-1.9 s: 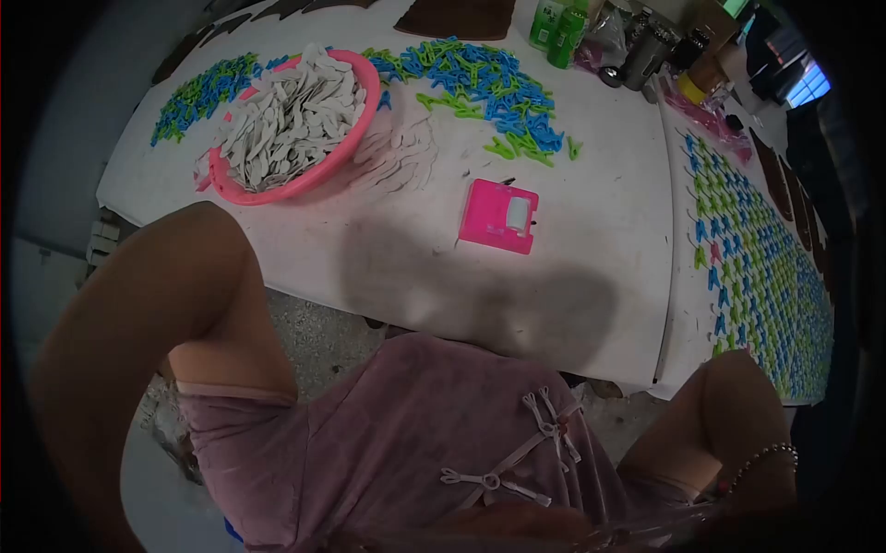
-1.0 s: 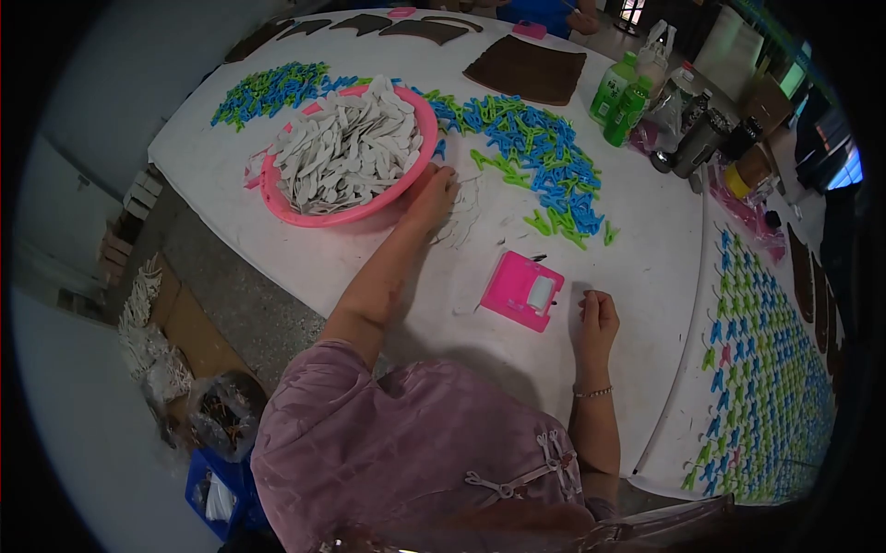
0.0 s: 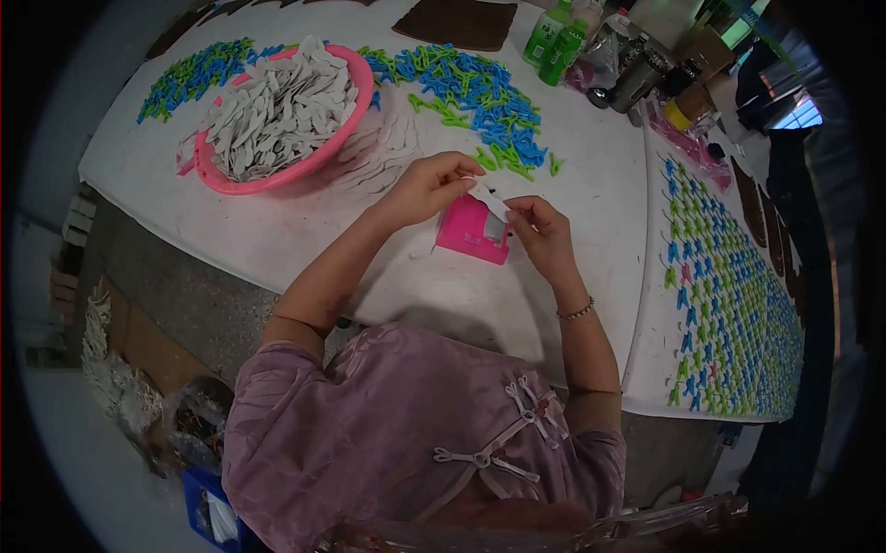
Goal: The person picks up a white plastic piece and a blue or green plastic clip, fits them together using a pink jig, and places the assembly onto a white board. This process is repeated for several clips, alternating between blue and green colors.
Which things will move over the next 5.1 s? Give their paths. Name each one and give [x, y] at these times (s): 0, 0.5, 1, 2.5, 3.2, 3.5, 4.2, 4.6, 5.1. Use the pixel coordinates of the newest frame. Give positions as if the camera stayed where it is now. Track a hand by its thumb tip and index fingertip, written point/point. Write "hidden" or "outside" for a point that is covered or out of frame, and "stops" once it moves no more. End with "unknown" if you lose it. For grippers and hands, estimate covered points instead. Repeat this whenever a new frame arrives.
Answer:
white flat strip: [489, 198] [495, 213] [503, 214] [522, 210] [494, 214] [500, 220] [525, 221] [490, 179] [484, 174]
left hand: [469, 184]/[477, 177] [487, 196]/[492, 191] [491, 205]/[495, 198] [504, 222]/[502, 214] [479, 215]/[485, 199] [483, 220]/[487, 207] [513, 226]/[517, 209] [480, 192]/[477, 168] [473, 191]/[477, 169]
right hand: [508, 215]/[507, 205] [505, 221]/[508, 210] [517, 225]/[518, 216] [516, 222]/[528, 191] [507, 228]/[511, 208] [516, 235]/[519, 213] [545, 228]/[548, 202] [526, 187]/[532, 175] [538, 202]/[545, 202]

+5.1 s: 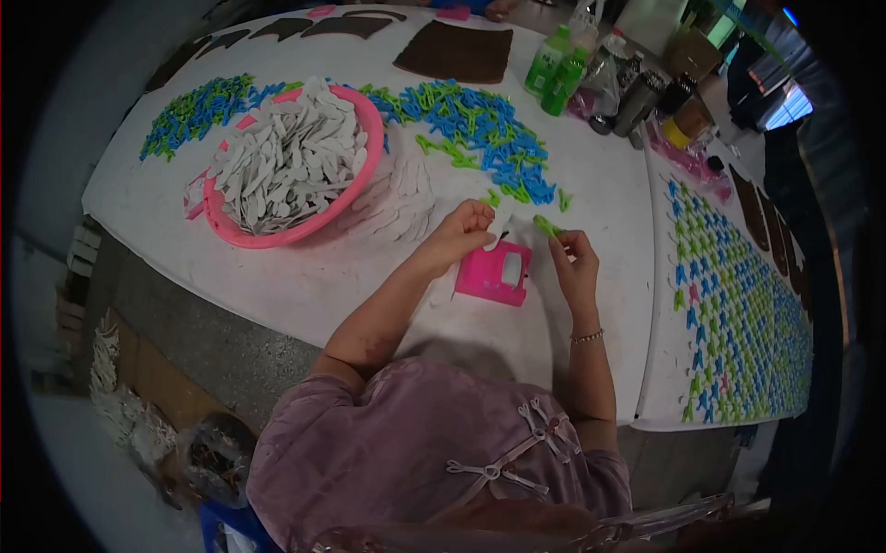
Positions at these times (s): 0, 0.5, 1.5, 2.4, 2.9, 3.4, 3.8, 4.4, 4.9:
white flat strip: [500, 221] [507, 232] [658, 306] [679, 344] [678, 342] hidden hidden hidden hidden
green plastic clip: [545, 227] [528, 246] [663, 320] [694, 345] [687, 342] stops
white flat strip: hidden hidden hidden hidden hidden [417, 188] [420, 172] [503, 239] [507, 257]
left hand: [491, 240]/[493, 217] [497, 248]/[501, 224] [464, 202]/[462, 194] [452, 202]/[449, 196] [439, 187]/[439, 184] [426, 196]/[417, 185] [437, 189]/[425, 180] [485, 233]/[490, 226] [499, 249]/[500, 243]
right hand: [552, 244]/[558, 243] [544, 257]/[551, 256] [663, 328]/[649, 330] [692, 351]/[686, 346] [695, 343]/[685, 354] [550, 251]/[554, 252] [554, 254]/[557, 256] [532, 247]/[530, 237] [520, 265]/[519, 257]

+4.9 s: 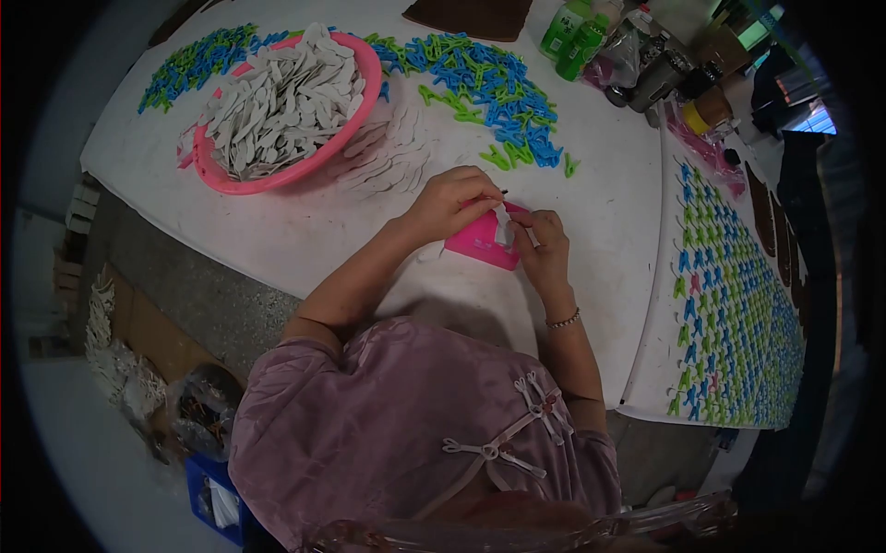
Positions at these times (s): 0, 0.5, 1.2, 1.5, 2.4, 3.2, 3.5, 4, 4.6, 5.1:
white flat strip: [501, 216] [506, 222] [532, 222] [523, 218] [513, 228] [498, 185] [498, 172] [509, 200] [516, 215] [653, 318]
green plastic clip: [570, 166] [570, 166] [570, 166] [570, 166] [570, 166] [570, 164] [570, 180] [543, 224] [526, 227] [666, 328]
left hand: [493, 206]/[495, 200] [491, 219]/[489, 213] [512, 232]/[511, 225] [508, 230]/[508, 217] [494, 228]/[502, 213] [493, 201]/[491, 176] [485, 196]/[488, 172] [496, 221]/[504, 193] [499, 233]/[509, 206] [442, 165]/[445, 148]
right hand: [515, 226]/[515, 217] [526, 236]/[528, 231] [536, 226]/[548, 208] [517, 230]/[526, 209] [533, 241]/[534, 224] [572, 172]/[580, 159] [561, 178]/[566, 177] [553, 236]/[557, 220] [535, 241]/[540, 228] [666, 340]/[655, 339]

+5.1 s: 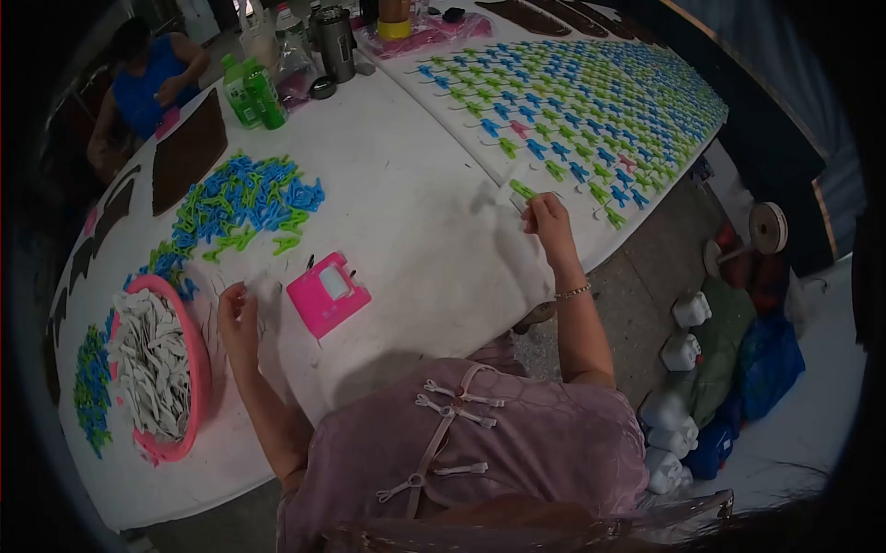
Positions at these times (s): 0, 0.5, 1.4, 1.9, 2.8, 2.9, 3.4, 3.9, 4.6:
white flat strip: [509, 194] [562, 196] [562, 197] [562, 195] hidden hidden hidden hidden hidden
green plastic clip: [523, 189] [573, 192] stops
white flat strip: hidden hidden [220, 331] [232, 348] [240, 337] [242, 334] [241, 333] hidden hidden
white flat strip: hidden hidden hidden [623, 168] [574, 156] [546, 157] [328, 282] [279, 302] [312, 286]
left hand: [252, 298]/[243, 286] [244, 331]/[230, 317] [231, 338]/[227, 334] [213, 334]/[211, 331] [215, 332]/[217, 336] [220, 329]/[219, 334] [230, 332]/[228, 341] [258, 311]/[255, 304] [294, 296]/[291, 291]
right hand: [532, 197]/[525, 207] [583, 192]/[574, 197] [581, 192]/[579, 205] [594, 171]/[595, 168] [569, 154]/[571, 145] [538, 150]/[537, 139] [320, 283]/[310, 279] [303, 298]/[299, 291] [333, 278]/[326, 273]

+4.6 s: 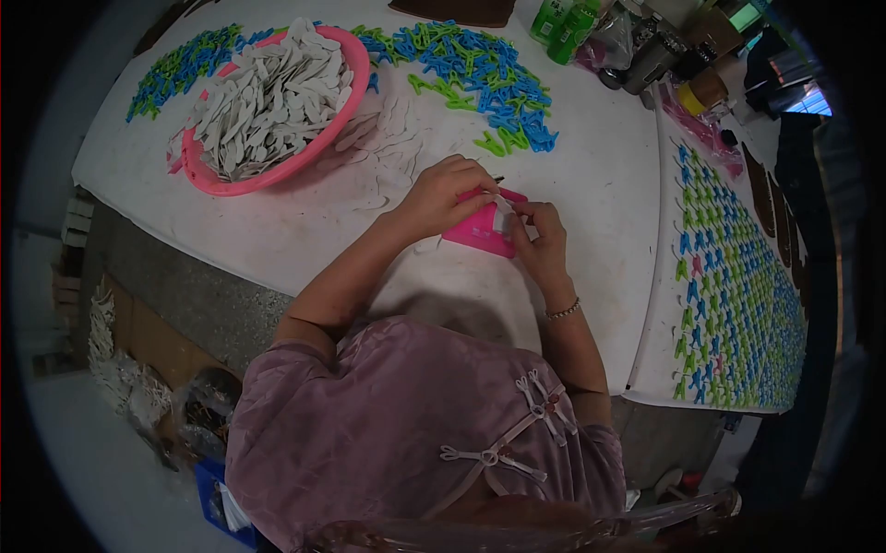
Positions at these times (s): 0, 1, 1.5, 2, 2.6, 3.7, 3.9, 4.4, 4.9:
white flat strip: [503, 206] [538, 202] [506, 205] [513, 213] [537, 205] [483, 175] [490, 185] [502, 198] [668, 291]
green plastic clip: [489, 144] [489, 144] [489, 144] [489, 144] [489, 144] [535, 191] [521, 206] [517, 210] [675, 297]
left hand: [488, 199]/[490, 192] [512, 218]/[513, 210] [498, 207]/[504, 187] [494, 214]/[496, 198] [518, 217]/[521, 199] [481, 202]/[482, 176] [484, 210]/[488, 181] [486, 221]/[493, 189] [485, 191]/[491, 169]
right hand: [516, 218]/[517, 208] [532, 214]/[543, 183] [510, 217]/[512, 196] [528, 228]/[530, 206] [555, 213]/[554, 186] [543, 207]/[549, 184] [532, 224]/[537, 209] [525, 227]/[534, 208] [670, 305]/[660, 300]

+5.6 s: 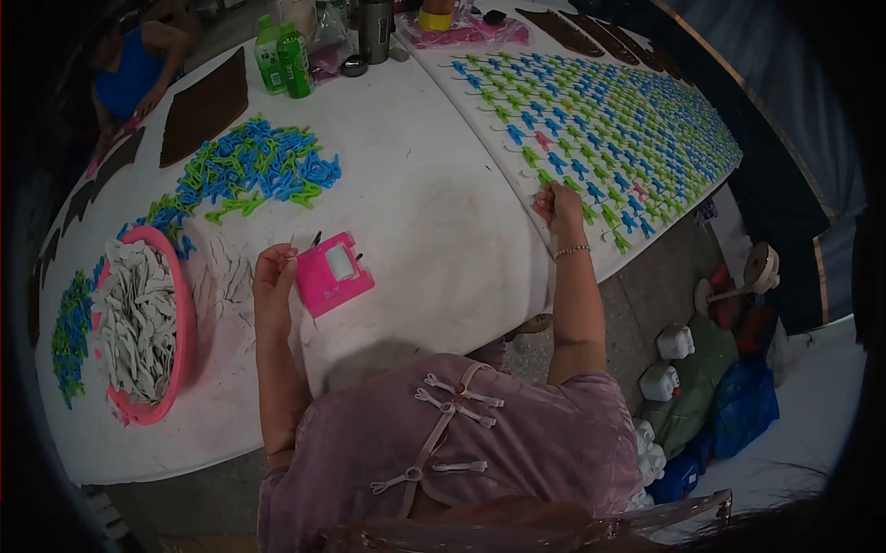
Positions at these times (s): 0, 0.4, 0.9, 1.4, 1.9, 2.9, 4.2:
white flat strip: [533, 184] [512, 165] stops
green plastic clip: [545, 180] [527, 163] stops
white flat strip: hidden hidden [266, 295] [257, 267] [306, 263] [329, 263] [323, 264]
left hand: [292, 262]/[288, 247] [262, 269]/[256, 255] [262, 307]/[256, 292] [259, 283]/[256, 274] [298, 263]/[299, 249] [317, 275]/[311, 269] [313, 277]/[304, 260]
right hand: [554, 181]/[546, 186] [536, 188]/[534, 201] [499, 206]/[507, 213] [449, 217]/[454, 218] [340, 253]/[331, 247] [357, 256]/[350, 251] [345, 263]/[332, 249]

